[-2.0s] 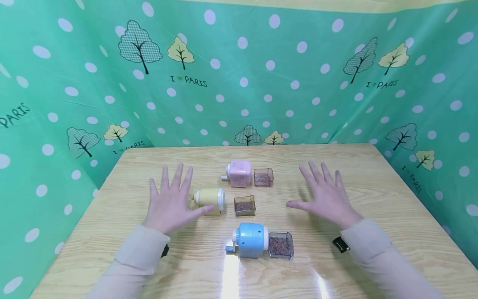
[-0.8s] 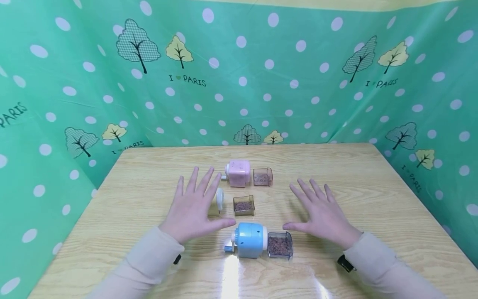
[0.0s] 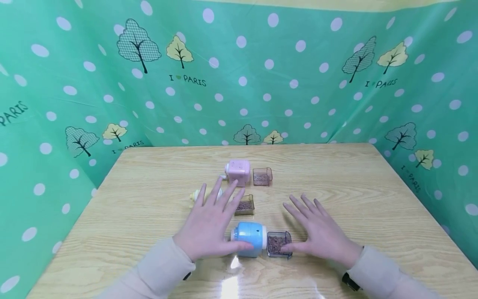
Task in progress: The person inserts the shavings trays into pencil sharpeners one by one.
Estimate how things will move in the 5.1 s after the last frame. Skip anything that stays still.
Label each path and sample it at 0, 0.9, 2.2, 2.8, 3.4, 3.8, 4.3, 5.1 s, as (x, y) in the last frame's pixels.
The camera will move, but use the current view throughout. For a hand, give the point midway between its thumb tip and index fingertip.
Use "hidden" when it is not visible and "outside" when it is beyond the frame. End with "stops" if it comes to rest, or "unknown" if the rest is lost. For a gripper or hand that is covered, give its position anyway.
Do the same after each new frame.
left hand: (245, 216) (258, 235) (262, 243) (257, 245) stops
right hand: (282, 226) (278, 245) (279, 247) (281, 247) (280, 247) (279, 247) (275, 246) (269, 244)

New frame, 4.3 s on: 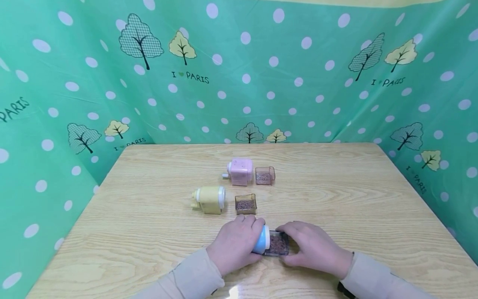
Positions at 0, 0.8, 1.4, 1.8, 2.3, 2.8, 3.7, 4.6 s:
right hand: (277, 247) (271, 245) (269, 244) (269, 244) (273, 245) (274, 245) (271, 244) (267, 244)

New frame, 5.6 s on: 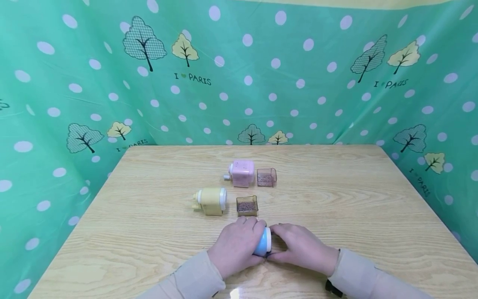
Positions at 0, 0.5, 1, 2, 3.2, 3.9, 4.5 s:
left hand: (261, 246) (261, 246) (261, 246) (262, 247) (258, 241) (246, 224) (239, 210)
right hand: (264, 248) (263, 250) (262, 249) (261, 249) (260, 243) (259, 222) (252, 207)

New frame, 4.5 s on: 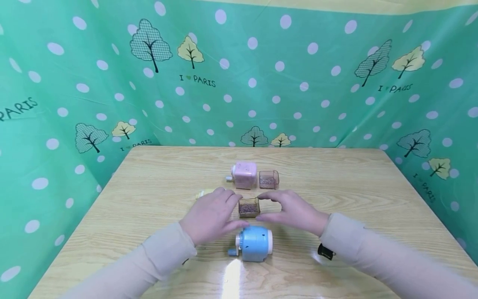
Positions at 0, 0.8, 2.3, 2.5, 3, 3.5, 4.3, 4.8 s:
clear amber shavings tray: (249, 208) (249, 208) (249, 208) (249, 208) (246, 208) (241, 207) (237, 207) (235, 207)
left hand: (241, 211) (229, 200) (218, 206) stops
right hand: (254, 209) (249, 208) (253, 208) (252, 208) (250, 209) (245, 209) (240, 208) (237, 207)

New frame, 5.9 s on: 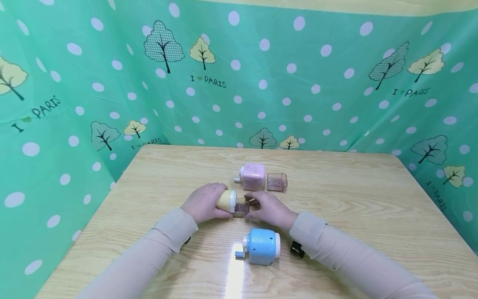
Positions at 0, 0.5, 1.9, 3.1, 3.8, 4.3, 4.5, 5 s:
right hand: (242, 207) (245, 209) (239, 208) (238, 209) (235, 209) (234, 209) stops

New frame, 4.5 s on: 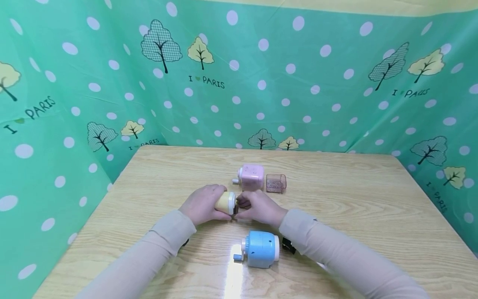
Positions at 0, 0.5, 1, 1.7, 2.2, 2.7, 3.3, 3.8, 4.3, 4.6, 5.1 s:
left hand: (225, 209) (225, 208) (225, 208) (227, 208) (233, 193) (240, 181) (244, 172) (251, 169) stops
right hand: (232, 211) (230, 211) (228, 211) (229, 210) (237, 198) (247, 182) (267, 170) (279, 173) (280, 179) stops

